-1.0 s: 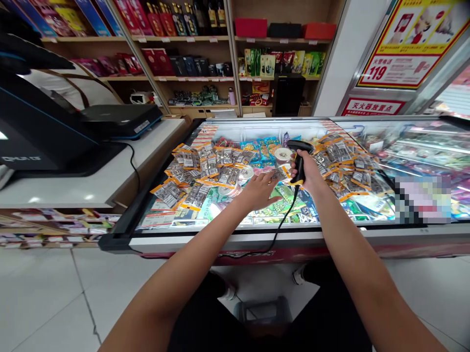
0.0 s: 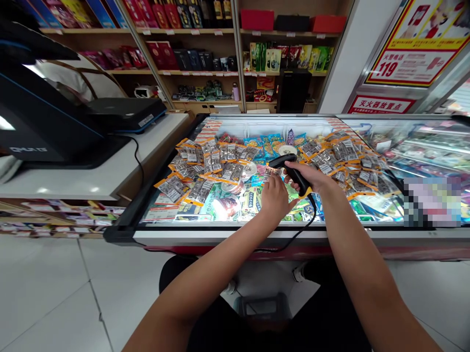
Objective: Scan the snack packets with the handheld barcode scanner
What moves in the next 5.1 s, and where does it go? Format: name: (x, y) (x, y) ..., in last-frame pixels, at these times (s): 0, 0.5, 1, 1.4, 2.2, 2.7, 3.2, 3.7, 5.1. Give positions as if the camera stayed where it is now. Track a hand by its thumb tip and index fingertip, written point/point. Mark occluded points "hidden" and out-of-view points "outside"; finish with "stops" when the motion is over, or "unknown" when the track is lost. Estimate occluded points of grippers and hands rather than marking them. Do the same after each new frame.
black handheld barcode scanner: (291, 169) (304, 156) (327, 147) (328, 143) (291, 174) (340, 132) (359, 126) (314, 152) (313, 157)
orange-edged clear snack packet: (274, 173) (269, 171) (236, 169) (229, 169) stops
orange-edged clear snack packet: hidden hidden hidden hidden (270, 177) (246, 170) (248, 165) stops
orange-edged clear snack packet: hidden hidden hidden hidden hidden hidden (321, 164) (275, 162) hidden
left hand: (298, 199)/(280, 177) (295, 193)/(279, 177) (262, 185)/(248, 171) (315, 202)/(318, 183) (278, 203)/(277, 184) (273, 186)/(270, 172) (314, 189)/(319, 171) (281, 185)/(278, 168) (285, 192)/(288, 178)
right hand: (285, 163)/(286, 174) (301, 149)/(299, 157) (327, 137)/(323, 147) (332, 135)/(323, 142) (284, 170)/(285, 180) (339, 124)/(329, 133) (369, 122)/(353, 126) (313, 148)/(314, 159) (310, 153)/(310, 164)

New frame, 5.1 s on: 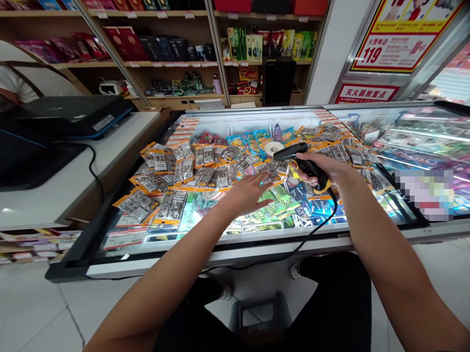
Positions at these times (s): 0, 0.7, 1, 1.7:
black handheld barcode scanner: (301, 160) (306, 153) (314, 148) (298, 162)
orange-edged clear snack packet: (264, 171) (246, 165) (239, 165) (239, 165)
orange-edged clear snack packet: (281, 166) (281, 166) (281, 166) (261, 163)
left hand: (272, 201)/(275, 184) (267, 188)/(260, 177) (274, 188)/(273, 171) (277, 190)/(269, 170)
right hand: (297, 155)/(298, 168) (301, 146)/(299, 157) (309, 140)/(306, 149) (294, 158)/(295, 167)

